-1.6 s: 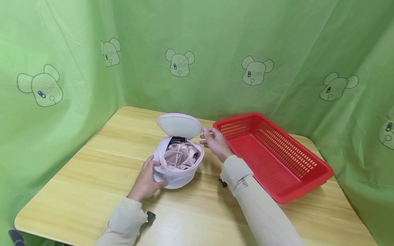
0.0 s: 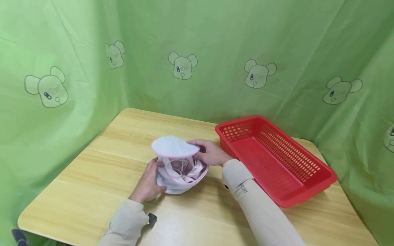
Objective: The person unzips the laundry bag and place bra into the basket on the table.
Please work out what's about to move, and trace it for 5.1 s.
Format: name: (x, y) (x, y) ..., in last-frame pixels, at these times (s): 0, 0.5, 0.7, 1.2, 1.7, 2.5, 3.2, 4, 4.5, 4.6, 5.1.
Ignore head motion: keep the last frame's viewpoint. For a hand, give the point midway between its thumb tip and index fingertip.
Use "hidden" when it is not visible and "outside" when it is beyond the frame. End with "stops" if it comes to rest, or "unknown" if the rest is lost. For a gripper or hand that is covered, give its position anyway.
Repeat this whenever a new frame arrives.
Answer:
pink satin bra: (187, 169) (187, 169) (187, 169) (187, 169) (187, 169) (182, 158) (181, 160) (184, 155) (186, 152) (187, 150) (190, 145)
right hand: (201, 147) (213, 131) (214, 133) (216, 133) (207, 146) (197, 157) (201, 157) (208, 146) (212, 142) (212, 140) (216, 136)

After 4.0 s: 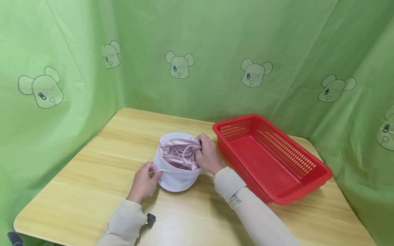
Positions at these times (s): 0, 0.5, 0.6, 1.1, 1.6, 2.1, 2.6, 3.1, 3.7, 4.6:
pink satin bra: (182, 154) (183, 150) (185, 148) (188, 143) (189, 142) (189, 148) (190, 152) (188, 153) (191, 147) (200, 140)
right hand: (206, 145) (209, 141) (210, 139) (214, 135) (213, 128) (211, 141) (208, 137) (201, 150) (207, 143) (211, 132)

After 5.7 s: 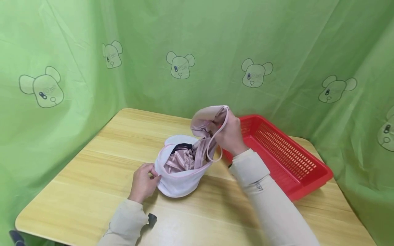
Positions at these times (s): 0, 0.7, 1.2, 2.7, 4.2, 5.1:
pink satin bra: (207, 131) (230, 125) (250, 124) (278, 139) (272, 154) (261, 162)
right hand: (219, 119) (241, 105) (260, 99) (304, 116) (288, 136) (271, 134)

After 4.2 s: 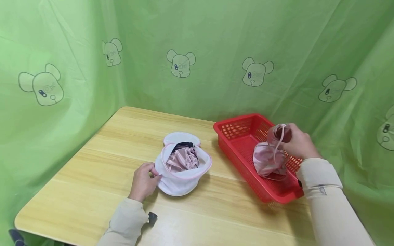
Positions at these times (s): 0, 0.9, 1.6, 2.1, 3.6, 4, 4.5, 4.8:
pink satin bra: (272, 153) (262, 162) stops
right hand: (288, 135) (271, 133) (239, 132) (218, 137) (197, 161) (193, 166) stops

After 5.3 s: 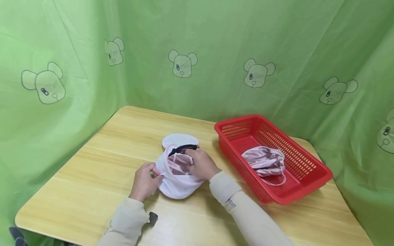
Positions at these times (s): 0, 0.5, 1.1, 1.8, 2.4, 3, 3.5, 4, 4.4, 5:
pink satin bra: (182, 163) (184, 162) (185, 161) (187, 158) (191, 156) (195, 152) (198, 150) (199, 147) (199, 144) (201, 141)
right hand: (192, 161) (200, 157) (203, 153) (206, 149) (211, 145) (215, 139) (221, 135) (224, 131) (222, 128) (225, 123)

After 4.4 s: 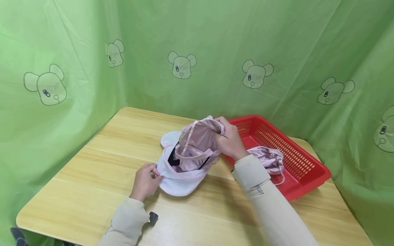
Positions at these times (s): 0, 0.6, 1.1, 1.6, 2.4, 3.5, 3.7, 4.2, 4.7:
pink satin bra: (199, 144) (200, 141) (203, 135) (207, 127) (213, 117) (241, 121) (248, 122) (264, 127) (277, 130)
right hand: (221, 129) (224, 123) (228, 117) (234, 110) (243, 97) (265, 101) (272, 102) (291, 108) (304, 111)

